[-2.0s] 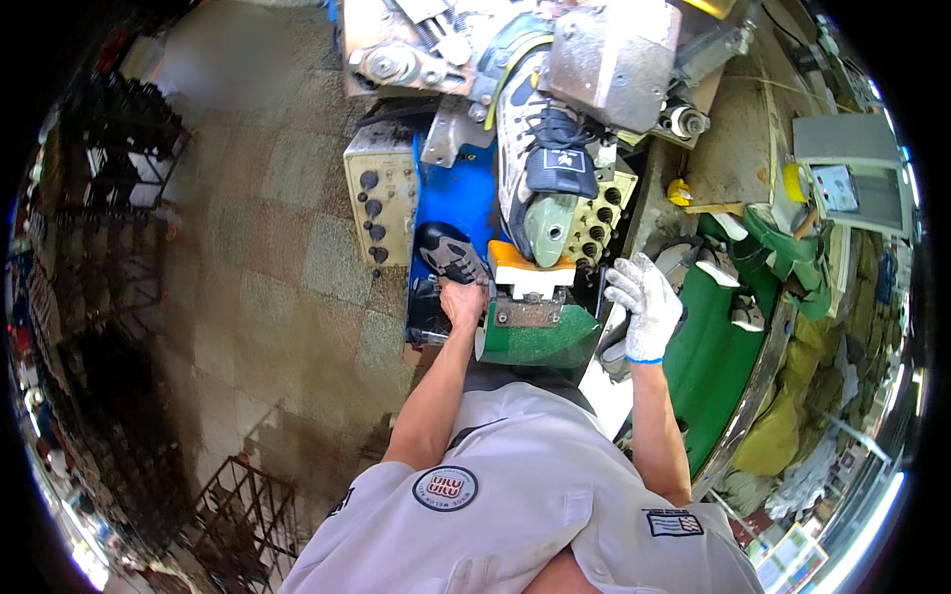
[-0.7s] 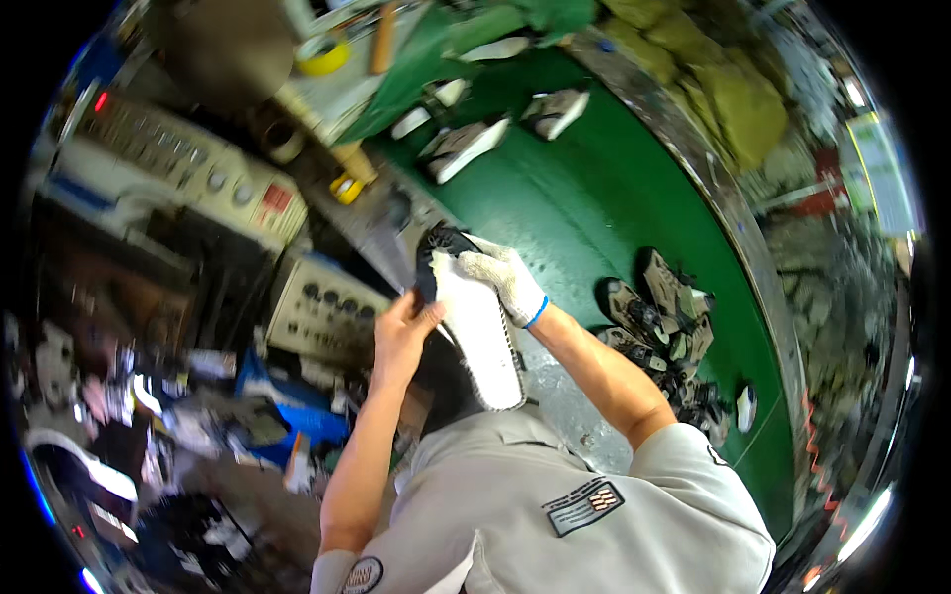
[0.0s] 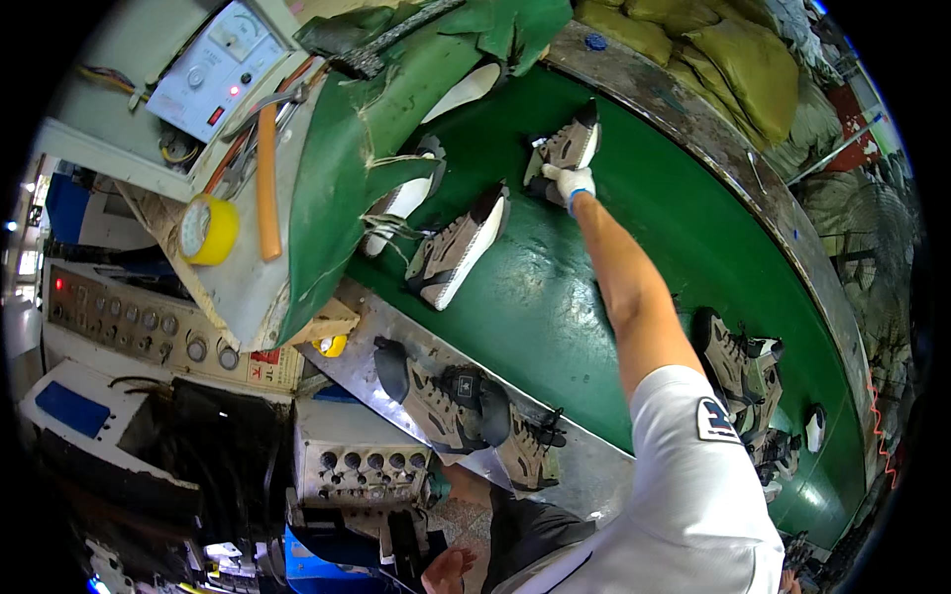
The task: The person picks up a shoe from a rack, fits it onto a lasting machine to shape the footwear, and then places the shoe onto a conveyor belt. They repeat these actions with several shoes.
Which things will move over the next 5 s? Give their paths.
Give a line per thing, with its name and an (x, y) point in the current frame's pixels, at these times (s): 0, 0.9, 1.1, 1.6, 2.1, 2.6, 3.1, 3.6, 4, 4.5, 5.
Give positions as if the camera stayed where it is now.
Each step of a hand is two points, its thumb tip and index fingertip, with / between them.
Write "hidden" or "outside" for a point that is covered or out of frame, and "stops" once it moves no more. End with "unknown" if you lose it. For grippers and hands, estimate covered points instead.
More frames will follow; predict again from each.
grey-brown shoe with black toe: hidden hidden hidden hidden hidden hidden hidden (392, 538) (391, 543) outside outside
grey-brown shoe with black toe: (565, 151) outside outside outside outside outside outside outside outside outside hidden
left hand: (450, 555)/(457, 551) outside/(288, 578) outside outside outside/(282, 583) outside/(284, 580) outside/(280, 581) (408, 566)/(394, 559) (409, 572)/(388, 571) outside outside
right hand: (542, 167)/(570, 172) (338, 578)/(328, 556) outside/(299, 585) (263, 589)/(259, 577) (273, 575)/(272, 577) (273, 572)/(276, 576) (262, 582)/(267, 584) (358, 558)/(355, 537) (355, 579)/(356, 547) outside outside

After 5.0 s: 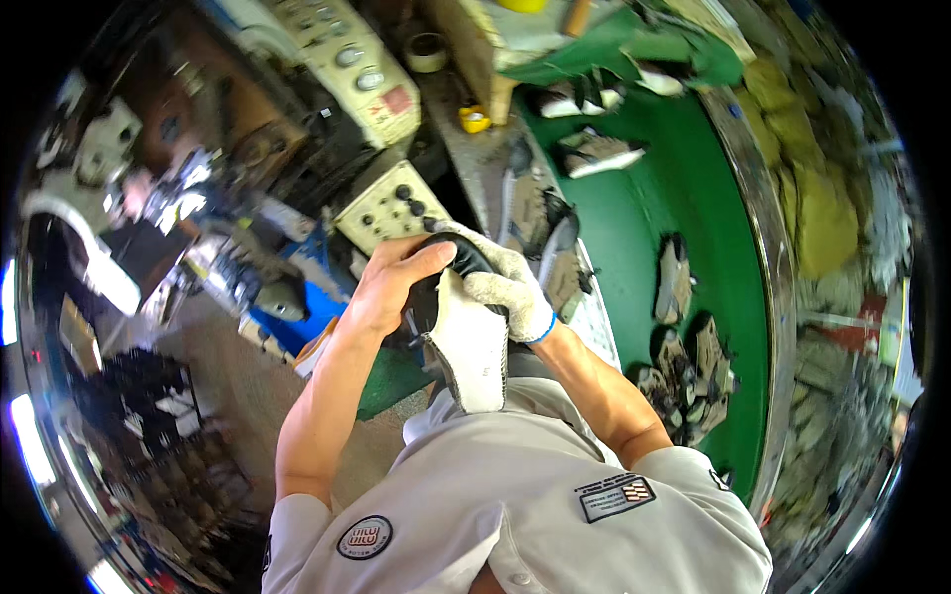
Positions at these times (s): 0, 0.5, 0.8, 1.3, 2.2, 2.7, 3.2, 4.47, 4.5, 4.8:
grey-brown shoe with black toe: (461, 327) (628, 317) (649, 304) (675, 288) stops
grey-brown shoe with black toe: hidden hidden hidden hidden hidden hidden hidden (372, 321) (371, 320) (354, 327)
grey-brown shoe with black toe: (600, 153) (600, 153) (600, 153) (588, 157) (265, 281) (241, 272) (241, 275) (226, 298) stops
left hand: (447, 246)/(458, 249) (549, 250)/(544, 251) (489, 288)/(486, 285) (433, 306)/(436, 305) (238, 283)/(238, 276) (237, 284)/(249, 273) (246, 286)/(270, 272) (389, 334)/(370, 330) (388, 332)/(368, 328) (374, 349)/(349, 341)
right hand: (473, 283)/(447, 233) (655, 258)/(646, 259) (639, 215)/(661, 227) (593, 165)/(586, 162) (287, 247)/(284, 242) (264, 245)/(260, 233) (272, 244)/(269, 248) (404, 243)/(407, 237) (404, 245)/(408, 239) (389, 255)/(394, 242)

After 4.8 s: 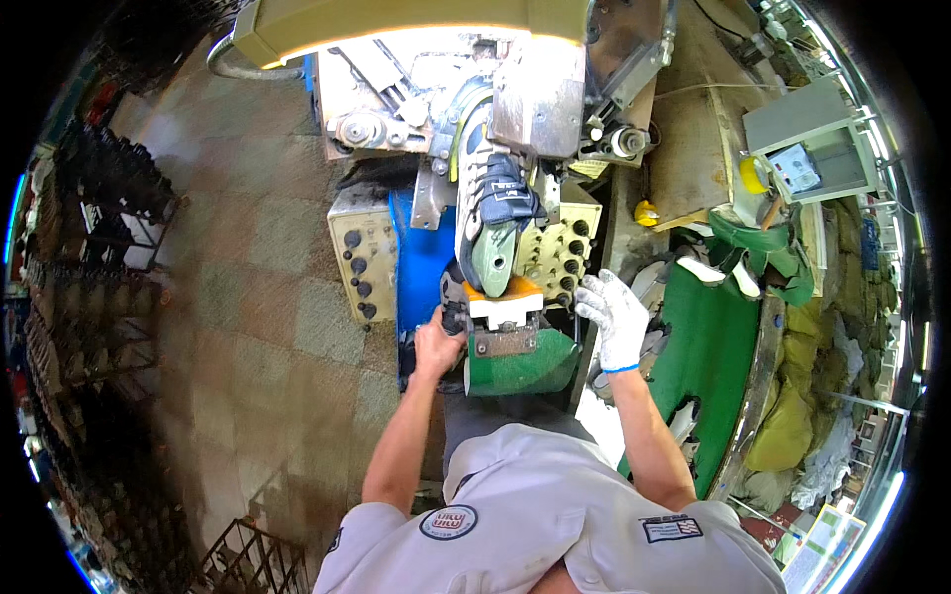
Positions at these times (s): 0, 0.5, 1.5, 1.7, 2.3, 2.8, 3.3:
grey-brown shoe with black toe: (453, 301) (496, 381) (545, 285) (614, 332) (677, 393) (665, 423) (664, 421)
left hand: (460, 334)/(434, 309) (449, 406)/(458, 359) (526, 326)/(521, 276) (573, 357)/(583, 324) (711, 353)/(700, 351) (684, 344)/(667, 335) (642, 294)/(632, 282)
right hand: (608, 284)/(599, 273) (601, 305)/(532, 273) (700, 321)/(668, 294) (701, 295)/(663, 262) (721, 378)/(708, 336) (704, 395)/(697, 388) (626, 355)/(643, 353)

